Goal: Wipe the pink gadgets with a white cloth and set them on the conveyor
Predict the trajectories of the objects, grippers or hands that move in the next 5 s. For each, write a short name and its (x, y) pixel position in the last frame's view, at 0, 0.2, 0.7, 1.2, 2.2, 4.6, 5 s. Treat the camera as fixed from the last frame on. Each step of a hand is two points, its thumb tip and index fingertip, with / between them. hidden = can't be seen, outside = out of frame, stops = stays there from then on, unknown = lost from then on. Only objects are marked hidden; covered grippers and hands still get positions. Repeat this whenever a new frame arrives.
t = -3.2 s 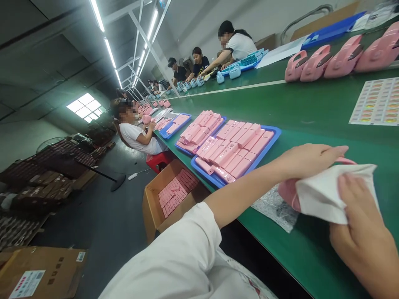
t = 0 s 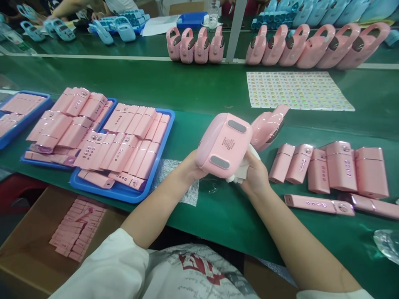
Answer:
white wiping cloth: (244, 166) (246, 167) (252, 158) (248, 160) (242, 151) hidden (220, 149)
pink speaker with handle: (224, 146) (226, 149) (219, 151) (226, 136) (223, 157) (315, 74) (315, 74)
left hand: (218, 146)/(220, 143) (222, 150)/(220, 151) (216, 147)/(217, 137) (212, 151)/(210, 137) (218, 174)/(231, 145) (318, 112)/(323, 105) (276, 91)/(270, 89)
right hand: (242, 145)/(238, 143) (245, 145)/(240, 143) (229, 175)/(232, 150) (247, 161)/(256, 139) (221, 172)/(226, 143) unknown

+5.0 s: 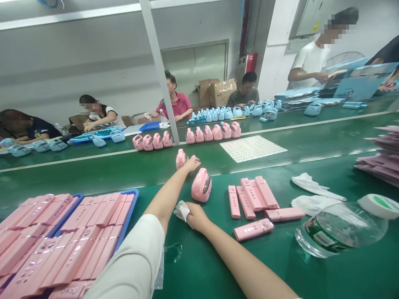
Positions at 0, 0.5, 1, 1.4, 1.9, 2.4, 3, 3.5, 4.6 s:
white wiping cloth: (181, 211) (183, 212) (183, 212) (183, 212) (183, 210) (185, 215) (187, 216) (187, 216) (213, 194)
pink speaker with handle: (201, 186) (203, 188) (153, 164) (134, 167) (142, 168) stops
pink stick microphone: hidden hidden hidden hidden hidden (196, 183) (153, 173) stops
pink stick microphone: hidden hidden hidden hidden hidden hidden hidden (119, 206) (172, 218)
left hand: (204, 161)/(202, 160) (208, 184)/(208, 169) (157, 154)/(154, 153) (134, 161)/(130, 161) (198, 172)/(201, 166) (202, 198)/(201, 196) (143, 192)/(139, 189) (135, 202)/(133, 203) (175, 218)/(165, 224)
right hand: (182, 212)/(181, 216) (182, 209)/(179, 213) (183, 211)/(181, 216) (182, 210)/(182, 214) (181, 209)/(181, 213) (182, 211)/(179, 210) (184, 214)/(181, 213) (184, 207)/(185, 208) (214, 186)/(213, 184)

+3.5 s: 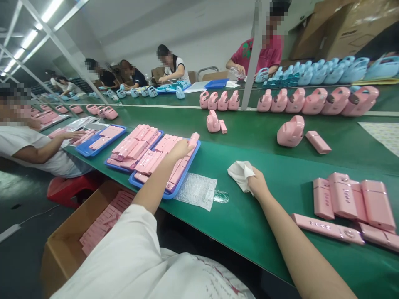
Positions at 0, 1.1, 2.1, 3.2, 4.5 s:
white wiping cloth: (241, 174) (278, 168) (263, 170) (260, 172) (243, 187)
pink stick microphone: (192, 143) (229, 170) (220, 171) (244, 173) (301, 187)
left hand: (201, 146)/(198, 146) (232, 171)/(221, 172) (224, 184)/(220, 179) (248, 176)/(245, 174) (261, 175)/(261, 166)
right hand: (242, 166)/(239, 168) (285, 161)/(283, 159) (273, 158)/(268, 163) (269, 158)/(262, 162) (245, 165)/(240, 166)

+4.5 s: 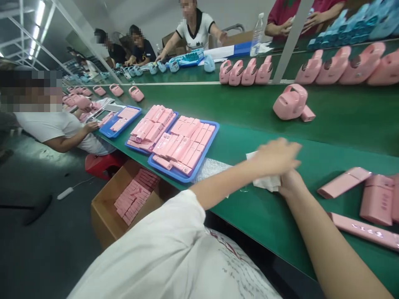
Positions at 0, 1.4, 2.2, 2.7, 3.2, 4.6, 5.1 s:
white wiping cloth: (265, 176) hidden (271, 168) (273, 165) (250, 172) hidden (268, 170)
pink stick microphone: hidden (217, 144) (228, 146) (237, 152) (250, 152) (336, 179) (336, 179)
left hand: (293, 165)/(295, 156) (220, 147)/(215, 141) (225, 144)/(240, 152) (237, 146)/(254, 158) (235, 143)/(263, 157) unknown

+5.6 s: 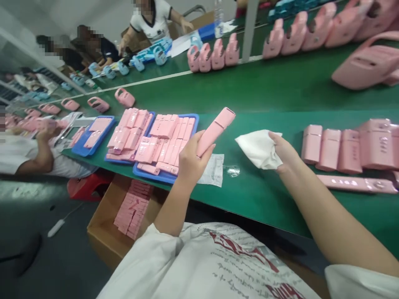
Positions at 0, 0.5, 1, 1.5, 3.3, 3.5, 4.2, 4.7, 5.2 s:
white wiping cloth: (278, 145) (314, 134) (285, 143) (279, 150) (311, 148) (303, 155) (292, 150) (297, 141) (278, 145)
pink stick microphone: (215, 132) (249, 144) (248, 151) (265, 157) hidden hidden hidden (303, 137) (303, 137)
pink stick microphone: hidden hidden hidden hidden hidden hidden (186, 142) (256, 148) (251, 157)
left hand: (211, 146)/(205, 134) (247, 152)/(247, 138) (250, 156)/(244, 145) (252, 150)/(254, 156) unknown

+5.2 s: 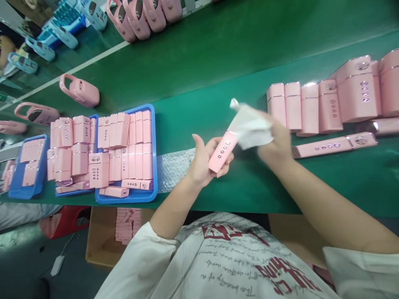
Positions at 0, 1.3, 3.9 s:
white wiping cloth: (251, 126) (253, 125) (239, 142)
left hand: (193, 130)/(229, 143) (220, 132)/(230, 147) unknown
right hand: (245, 131)/(240, 117) (263, 111)/(248, 114) (234, 130)/(229, 131)

